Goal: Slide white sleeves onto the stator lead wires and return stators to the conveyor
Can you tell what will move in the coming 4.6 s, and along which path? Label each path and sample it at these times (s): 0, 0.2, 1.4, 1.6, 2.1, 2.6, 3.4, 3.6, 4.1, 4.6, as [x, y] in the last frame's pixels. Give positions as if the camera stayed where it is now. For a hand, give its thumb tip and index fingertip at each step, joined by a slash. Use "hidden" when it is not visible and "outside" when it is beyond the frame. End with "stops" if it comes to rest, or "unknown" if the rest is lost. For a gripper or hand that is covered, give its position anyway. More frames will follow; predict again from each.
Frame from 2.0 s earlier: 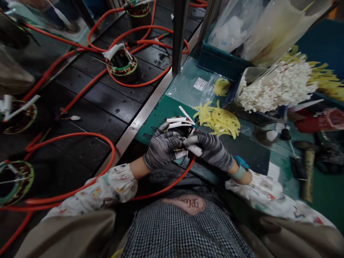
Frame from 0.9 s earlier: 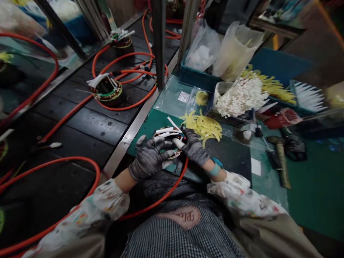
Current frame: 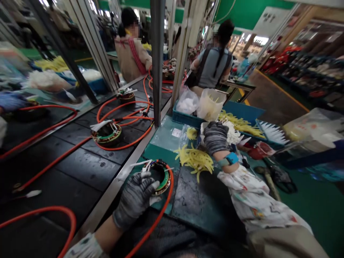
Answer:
thin white tie strip: hidden hidden [170, 206] [165, 193] hidden hidden [164, 187] [163, 189] [154, 200] [152, 194]
left hand: [156, 187]/[157, 186] [155, 187]/[159, 188] [162, 193]/[160, 188] stops
right hand: [203, 132]/[203, 128] [200, 132]/[199, 134] [180, 233]/[165, 220] [165, 201]/[162, 197] [162, 174]/[157, 176] [160, 189]/[156, 187] [162, 196]/[159, 194] [157, 203]/[155, 207] [232, 163]/[236, 165] [234, 160]/[232, 161]

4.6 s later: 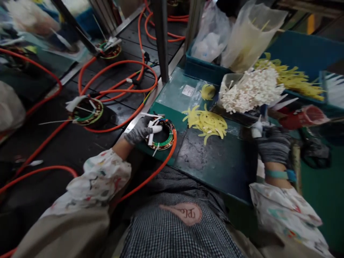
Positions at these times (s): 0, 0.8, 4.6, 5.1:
stator with orange cable: [162, 135] [163, 151] hidden outside
thin white tie strip: [156, 150] [165, 178] hidden hidden
left hand: [164, 129]/[165, 120] [158, 150]/[162, 139] unknown
right hand: [253, 127]/[251, 128] [168, 176]/[171, 165] unknown

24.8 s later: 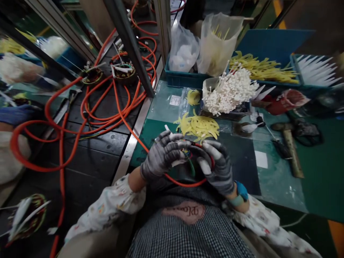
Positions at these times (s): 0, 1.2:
stator with orange cable: [185, 156] [180, 151]
left hand: [184, 159]/[184, 158] [174, 159]/[179, 160]
right hand: [202, 157]/[197, 146] [193, 153]/[192, 150]

